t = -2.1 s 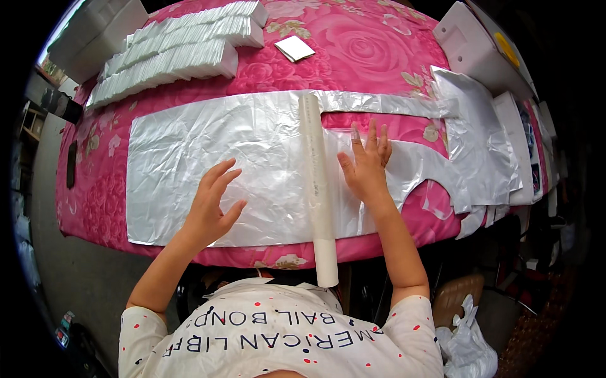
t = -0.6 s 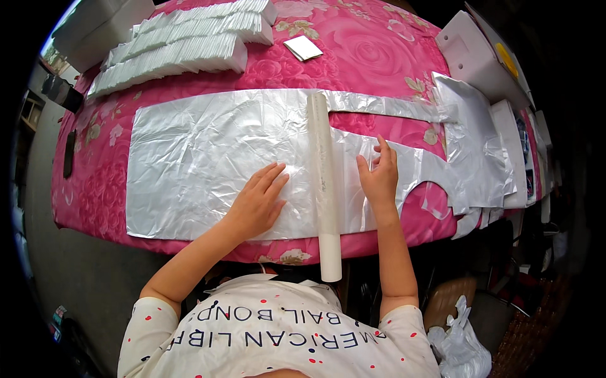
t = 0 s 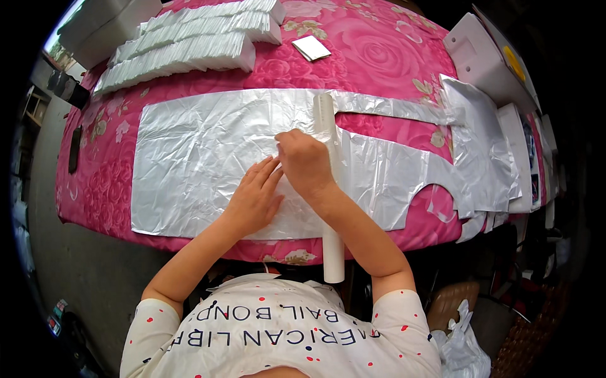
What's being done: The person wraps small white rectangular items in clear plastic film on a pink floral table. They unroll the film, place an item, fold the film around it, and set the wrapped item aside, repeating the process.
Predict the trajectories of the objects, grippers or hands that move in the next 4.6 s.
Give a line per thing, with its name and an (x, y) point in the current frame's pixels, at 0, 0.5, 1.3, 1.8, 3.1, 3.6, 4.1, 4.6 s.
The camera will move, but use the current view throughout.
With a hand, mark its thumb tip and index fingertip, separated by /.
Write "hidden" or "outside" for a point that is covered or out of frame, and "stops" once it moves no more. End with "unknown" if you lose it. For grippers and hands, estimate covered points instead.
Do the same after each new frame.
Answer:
thin translucent plastic apron: (279, 166) (269, 166) (269, 166) (269, 166) (269, 163) (266, 164) (270, 157) (250, 157)
left hand: (279, 197)/(283, 170) (287, 199)/(286, 164) (310, 195)/(315, 162) unknown
right hand: (283, 148)/(282, 142) (333, 245)/(352, 214) (316, 263)/(340, 238) (326, 131)/(328, 156) (353, 109)/(359, 105) (437, 114)/(436, 108) (325, 73)/(316, 49) (193, 174)/(190, 141)

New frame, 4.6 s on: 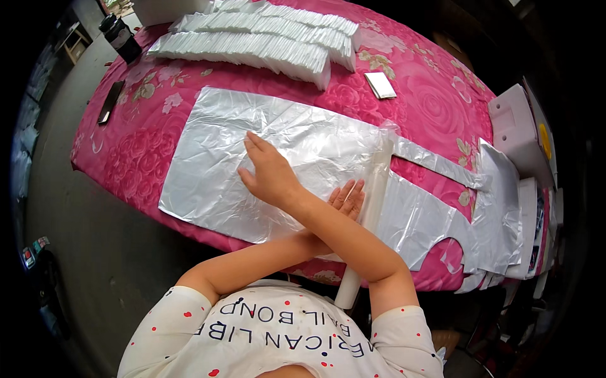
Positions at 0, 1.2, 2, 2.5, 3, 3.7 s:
thin translucent plastic apron: (298, 171) (286, 175) (282, 178) (288, 180) (293, 182) (299, 181)
left hand: (355, 225)/(361, 194) (235, 182)/(231, 158) (240, 188)/(233, 160) (268, 159)/(280, 161) (295, 195)/(298, 184) (314, 200)/(317, 191)
right hand: (243, 172)/(248, 139) (269, 184)/(266, 162) (314, 168)/(318, 165) (317, 168)/(316, 160) (340, 158)/(341, 151) (480, 151)/(472, 136)

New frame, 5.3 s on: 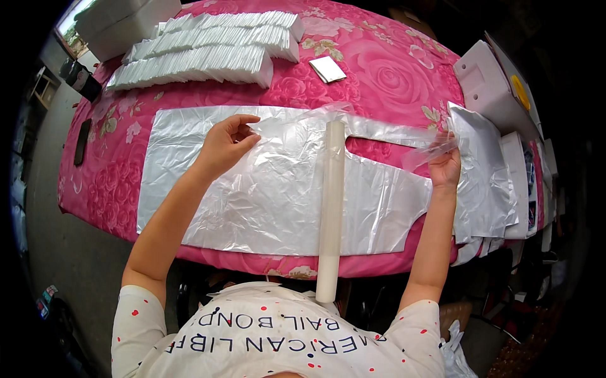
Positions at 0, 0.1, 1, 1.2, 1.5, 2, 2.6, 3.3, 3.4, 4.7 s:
white plastic tube: (332, 211) (332, 211) (332, 211) (332, 211) (326, 212) (232, 203) (183, 198) (147, 185) (146, 184) (243, 239)
thin translucent plastic apron: (267, 182) (267, 183) (261, 183) (253, 183) (258, 185) (223, 188) (177, 183) (149, 174) (148, 172) (252, 220)
left hand: (257, 137)/(258, 122) (267, 116)/(268, 103) (290, 149)/(298, 131) (319, 154)/(322, 138) (314, 139)/(317, 136) (153, 192)/(160, 182) (169, 258)/(161, 237) (162, 251)/(138, 234) (163, 252)/(142, 235) (223, 287)/(227, 275)
right hand: (455, 143)/(450, 134) (453, 142)/(448, 132) (213, 233)/(203, 221) (286, 250)/(276, 236) (332, 242)/(330, 211) (196, 263)/(180, 242) (174, 200)/(162, 175) (133, 163)/(137, 136) (135, 163)/(144, 137) (290, 160)/(293, 165)

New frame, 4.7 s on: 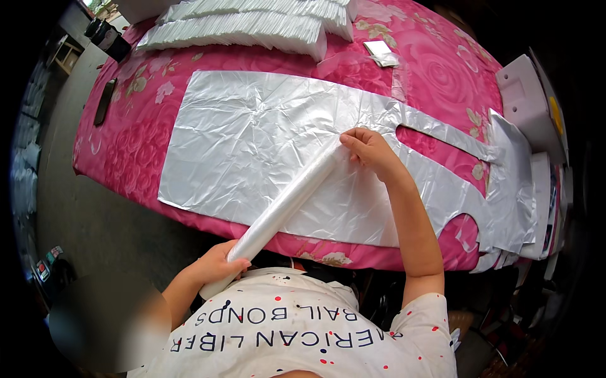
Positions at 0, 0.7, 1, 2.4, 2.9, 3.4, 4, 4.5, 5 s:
white plastic tube: (276, 215) (246, 250) (299, 237) (390, 176) (348, 122) stops
thin translucent plastic apron: (293, 197) (381, 165) (349, 170) (331, 186) (325, 191) (324, 205) (331, 166) (330, 172) (331, 180)
left hand: (249, 265)/(253, 252) (212, 280)/(220, 269) (246, 253)/(252, 229) (298, 262)/(324, 228) (306, 256)/(327, 240) (300, 255)/(323, 241) (314, 206)/(316, 169) (317, 215)/(325, 177) (307, 214)/(326, 200)
right hand: (342, 138)/(341, 145) (436, 130)/(434, 136) (406, 123)/(404, 129) (399, 204)/(406, 176) (359, 138)/(355, 113) (337, 229)/(322, 211) (337, 188)/(339, 195) (336, 194)/(337, 167) (343, 199)/(336, 186)

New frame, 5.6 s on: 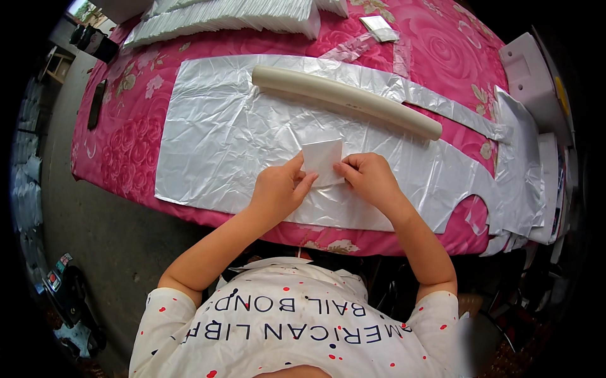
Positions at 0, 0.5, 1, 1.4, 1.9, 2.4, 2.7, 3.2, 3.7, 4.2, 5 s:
white plastic tube: (349, 97) (349, 97) (349, 97) (349, 97) (349, 97) (349, 97) (349, 97) (349, 97) (356, 103) (382, 177) (386, 180)
thin translucent plastic apron: (323, 163) (325, 158) (326, 162) (326, 154) (255, 235) (454, 76) (472, 89) stops
clear plastic strip: (372, 40) (372, 40) (372, 40) (372, 40) (372, 40) (372, 40) (372, 40) (408, 48) (420, 60) stops
left hand: (313, 181)/(305, 154) (319, 178)/(316, 135) (348, 196)/(330, 134) (285, 227)/(291, 210) (252, 253)/(253, 246) (266, 237)/(269, 220) (273, 228)/(280, 211) (273, 227)/(282, 210) (323, 213)/(339, 200) (342, 214)/(357, 190) (383, 198)/(396, 156)
right hand: (338, 166)/(341, 173) (337, 158)/(346, 175) (339, 166)/(345, 171) (294, 168)/(298, 129) (238, 258)/(231, 234) (461, 78)/(464, 77) (395, 66)/(396, 52) (428, 55)/(428, 55) (402, 129)/(413, 97) (373, 227)/(392, 186) (485, 204)/(492, 195)

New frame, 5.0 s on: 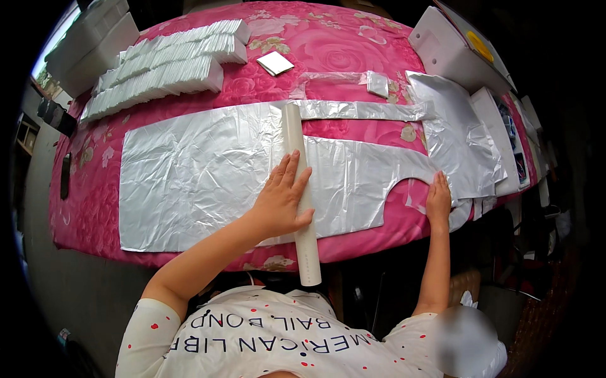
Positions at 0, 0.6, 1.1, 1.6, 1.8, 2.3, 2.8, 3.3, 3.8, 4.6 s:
thin translucent plastic apron: (260, 175) (264, 173) (265, 174) (263, 179) (262, 180) (237, 186) (219, 184) (215, 182) (216, 180) (220, 176)
right hand: (431, 183)/(436, 173) (443, 187)/(445, 188) (421, 178)/(422, 180) (287, 229)/(289, 219) (290, 249)/(297, 231) (299, 263)/(320, 257) (298, 264)/(318, 262) (293, 247)/(315, 249) (303, 112)/(294, 120) (454, 97)/(450, 85)

